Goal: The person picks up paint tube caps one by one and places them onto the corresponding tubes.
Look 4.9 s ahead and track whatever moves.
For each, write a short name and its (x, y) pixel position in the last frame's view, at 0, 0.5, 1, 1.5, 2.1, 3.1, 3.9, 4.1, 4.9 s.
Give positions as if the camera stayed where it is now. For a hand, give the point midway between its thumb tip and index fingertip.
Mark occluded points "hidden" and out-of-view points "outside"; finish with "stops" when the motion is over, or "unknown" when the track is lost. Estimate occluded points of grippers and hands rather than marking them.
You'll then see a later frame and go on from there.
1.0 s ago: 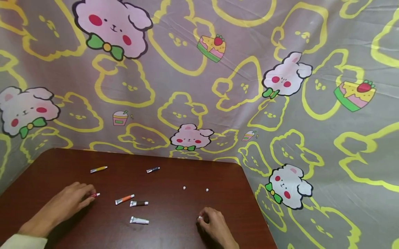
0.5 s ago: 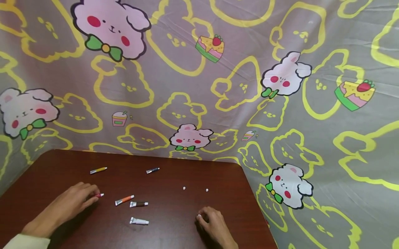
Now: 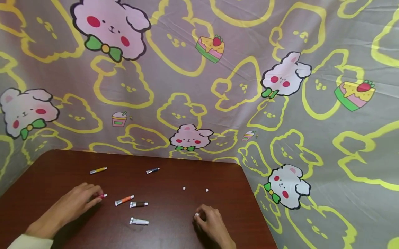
red paint tube: (102, 196) (105, 197) (111, 196) (117, 197) (124, 199) (133, 202) (138, 205) (139, 206) (145, 208)
small white cap: (197, 214) (194, 214) (190, 212) (186, 211) (182, 211) (178, 212) (174, 213) (174, 213) (170, 212)
left hand: (102, 201) (104, 201) (110, 200) (117, 200) (124, 201) (132, 204) (138, 207) (139, 208) (145, 211)
right hand: (195, 216) (191, 216) (187, 215) (184, 214) (181, 213) (176, 214) (172, 215) (172, 215) (168, 215)

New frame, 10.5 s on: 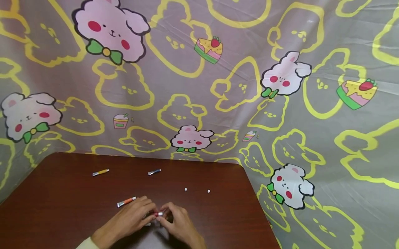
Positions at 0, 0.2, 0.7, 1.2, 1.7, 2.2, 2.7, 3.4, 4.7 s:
red paint tube: (156, 214) (156, 215) (157, 215) (157, 215) (158, 215) (158, 216) (159, 215) (163, 214) (170, 221)
small white cap: (160, 214) (160, 215) (160, 215) (161, 215) (161, 214) (161, 215) (163, 214) (167, 214) (174, 221)
left hand: (157, 217) (156, 218) (157, 218) (158, 218) (158, 218) (157, 219) (159, 217) (163, 216) (170, 221)
right hand: (158, 215) (159, 217) (160, 217) (160, 216) (160, 217) (160, 217) (164, 215) (175, 209) (181, 199)

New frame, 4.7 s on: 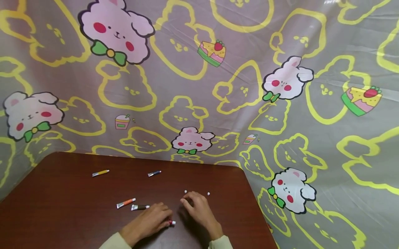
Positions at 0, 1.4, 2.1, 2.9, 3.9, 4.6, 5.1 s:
left hand: (170, 223) (170, 224) (152, 205) (140, 198) (124, 187) (111, 182) (107, 178)
right hand: (181, 201) (185, 191) (185, 191) (185, 192) (184, 195) stops

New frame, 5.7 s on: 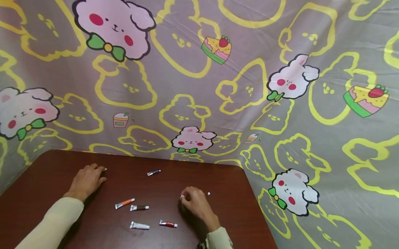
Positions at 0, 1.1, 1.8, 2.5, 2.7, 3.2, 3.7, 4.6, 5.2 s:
yellow paint tube: (104, 169) (101, 173) (107, 175) (122, 183) (125, 184) (133, 186) (142, 191) (154, 196) (158, 200)
small white cap: (182, 197) (181, 198) (179, 200) (176, 201) (175, 201) (175, 201) (174, 201) (170, 202) (168, 201)
left hand: (103, 175) (95, 174) (103, 177) (120, 184) (123, 186) (131, 188) (139, 192) (150, 197) (155, 201)
right hand: (182, 198) (180, 199) (178, 202) (174, 204) (174, 204) (173, 203) (172, 204) (169, 204) (166, 204)

